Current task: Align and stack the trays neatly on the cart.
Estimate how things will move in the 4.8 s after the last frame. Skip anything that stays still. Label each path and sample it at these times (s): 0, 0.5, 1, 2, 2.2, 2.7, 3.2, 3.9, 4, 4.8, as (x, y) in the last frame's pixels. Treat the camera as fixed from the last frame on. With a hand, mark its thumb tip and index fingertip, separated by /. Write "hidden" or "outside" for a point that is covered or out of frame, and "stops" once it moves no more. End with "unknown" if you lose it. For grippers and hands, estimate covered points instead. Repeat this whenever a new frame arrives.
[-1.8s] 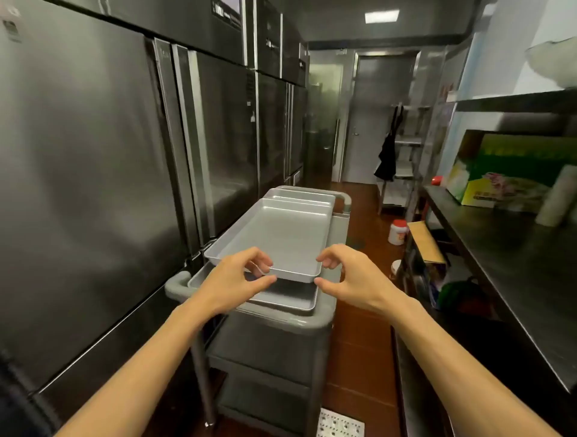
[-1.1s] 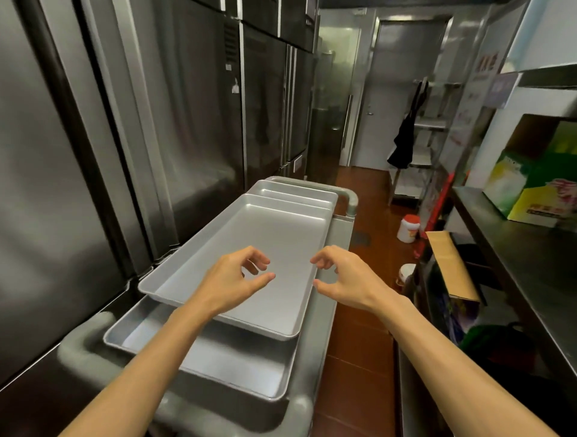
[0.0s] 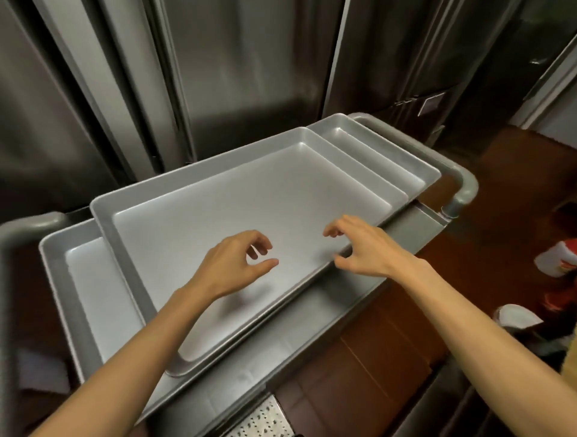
silver baking tray: (248, 225) (248, 225) (248, 225) (263, 217) (259, 218) (266, 209) (294, 162) (314, 166) (311, 169) (308, 192)
left hand: (278, 259)/(271, 249) (313, 261)/(298, 252) (310, 297)/(298, 282) (319, 281)/(287, 283) (278, 301)/(287, 290) (281, 293)/(292, 276) (314, 221)/(322, 216) (346, 222)/(356, 211) (346, 226)/(357, 213) (344, 256)/(352, 242)
right hand: (335, 257)/(327, 234) (350, 250)/(335, 228) (358, 254)/(345, 235) (354, 254)/(362, 230) (351, 240)/(356, 232) (360, 226)/(364, 219) (386, 188)/(396, 177) (399, 179)/(407, 169) (399, 179)/(406, 169) (392, 206)/(399, 197)

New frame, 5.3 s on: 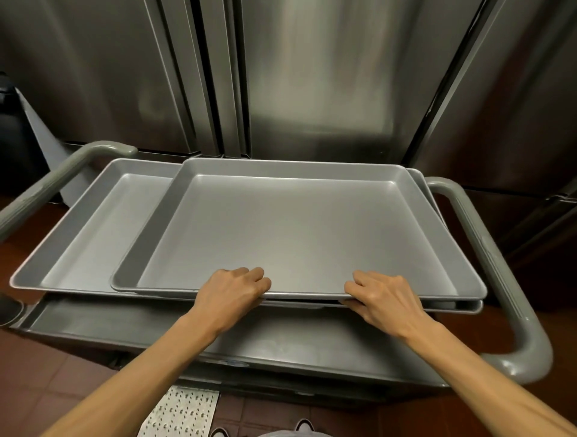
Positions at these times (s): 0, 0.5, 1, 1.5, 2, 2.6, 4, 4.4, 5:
silver baking tray: (296, 230) (316, 231) (313, 231) (307, 230) (307, 230) (306, 232) (295, 225) (248, 218) (187, 220)
left hand: (250, 302)/(250, 295) (289, 300)/(267, 289) (287, 308)/(263, 291) (295, 309)/(261, 292) (292, 313)/(267, 298) (280, 318)/(269, 296) (220, 290)/(221, 281) (173, 286)/(169, 272) (110, 294)/(102, 281)
right hand: (349, 300)/(361, 294) (348, 307)/(382, 295) (343, 294)/(375, 295) (343, 293)/(371, 296) (335, 303)/(353, 297) (384, 312)/(368, 304) (348, 301)/(350, 294) (306, 293)/(307, 283) (247, 291)/(242, 277)

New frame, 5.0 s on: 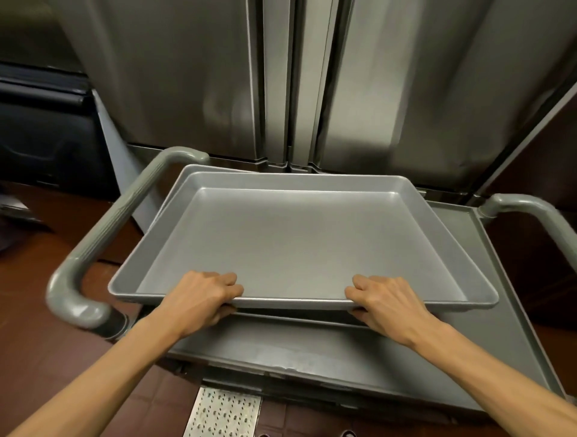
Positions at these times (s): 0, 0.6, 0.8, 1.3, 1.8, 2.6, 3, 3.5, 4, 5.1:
silver baking tray: (299, 240) (279, 238) (276, 237) (281, 237) (284, 234) (290, 232) (293, 230) (296, 233) (296, 231) (346, 251)
left hand: (226, 314)/(224, 301) (205, 305)/(203, 293) (208, 308)/(201, 294) (227, 314)/(219, 287) (229, 286)/(212, 286) (235, 279)/(220, 279) (240, 274)/(220, 275) (260, 293)/(252, 274) (253, 290)/(247, 286) (308, 311)/(301, 303)
right hand: (360, 315)/(361, 303) (332, 312)/(338, 302) (332, 312)/(336, 303) (307, 314)/(334, 308) (310, 306)/(331, 304) (313, 301)/(333, 300) (314, 300)/(337, 299) (314, 303)/(329, 289) (334, 303)/(338, 300) (384, 337)/(392, 331)

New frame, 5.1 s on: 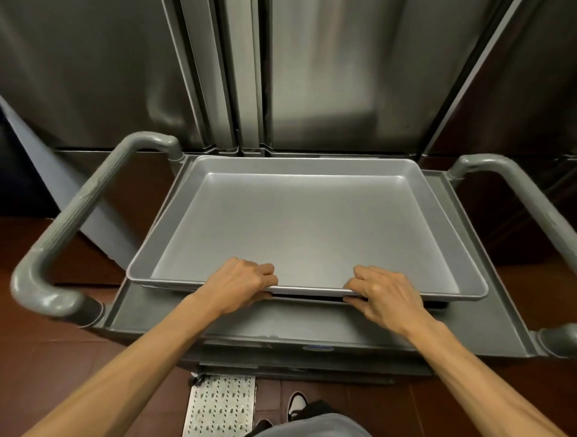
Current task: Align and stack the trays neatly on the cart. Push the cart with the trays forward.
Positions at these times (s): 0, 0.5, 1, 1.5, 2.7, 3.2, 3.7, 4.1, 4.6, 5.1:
silver baking tray: (307, 227) (288, 227) (291, 233) (301, 237) (297, 234) stops
gray utility cart: (316, 247) (316, 247) (316, 247) (316, 247) (316, 247) (316, 247) (316, 247) (316, 247) (316, 247) (316, 260)
left hand: (273, 291)/(264, 285) (283, 300)/(273, 286) (278, 314)/(267, 296) (284, 308)/(281, 302) (294, 305)/(286, 289) (249, 262)/(254, 252) (175, 265)/(191, 255) (140, 241)/(160, 233) (83, 183)/(112, 184) (101, 200)/(119, 190)
right hand: (349, 302)/(355, 295) (336, 301)/(339, 298) (318, 318)/(324, 296) (354, 309)/(360, 303) (315, 309)/(324, 295) (281, 279)/(291, 266) (198, 289)/(219, 277) (147, 268)/(172, 257) (60, 211)/(93, 213) (71, 230)/(87, 226)

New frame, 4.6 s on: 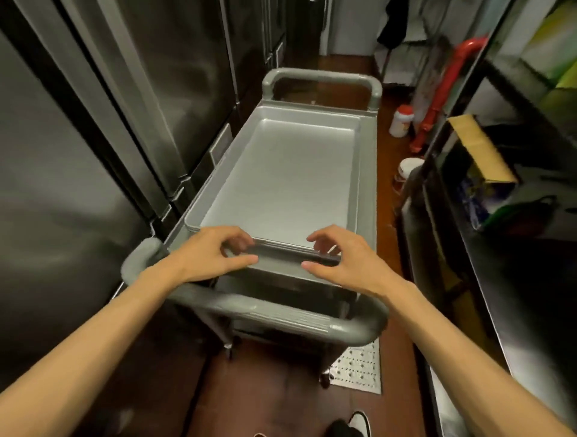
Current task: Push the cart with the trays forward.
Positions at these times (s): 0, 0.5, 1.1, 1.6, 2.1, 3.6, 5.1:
silver baking tray: (288, 176) (288, 176) (297, 172) (305, 155) (322, 133) (358, 66) (365, 20)
gray utility cart: (290, 198) (292, 196) (302, 189) (312, 175) (326, 155) (356, 98) (359, 56)
left hand: (258, 259)/(254, 246) (222, 315)/(213, 295) (241, 304)/(235, 288) (268, 265)/(264, 252) (286, 216)/(283, 206) (339, 105)/(338, 99) (355, 45)/(353, 45)
right hand: (303, 264)/(306, 241) (271, 332)/(278, 301) (303, 314)/(316, 306) (328, 272)/(336, 263) (338, 223)/(346, 216) (370, 108)/(377, 102) (373, 48)/(377, 46)

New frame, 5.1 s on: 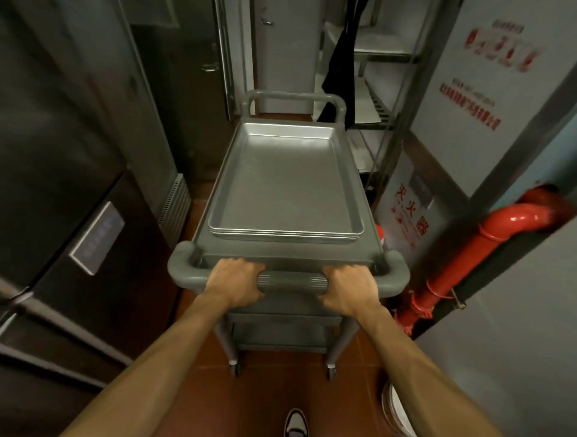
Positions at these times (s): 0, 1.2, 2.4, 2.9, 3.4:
silver baking tray: (288, 178) (284, 92) (291, 81) stops
gray utility cart: (289, 193) (285, 103) (293, 91) stops
left hand: (265, 291)/(261, 278) (271, 153)/(269, 150) (283, 137)/(280, 132) (287, 136)/(282, 130) (283, 133)/(280, 128)
right hand: (317, 293)/(326, 280) (301, 157)/(308, 152) (309, 134)/(313, 131) stops

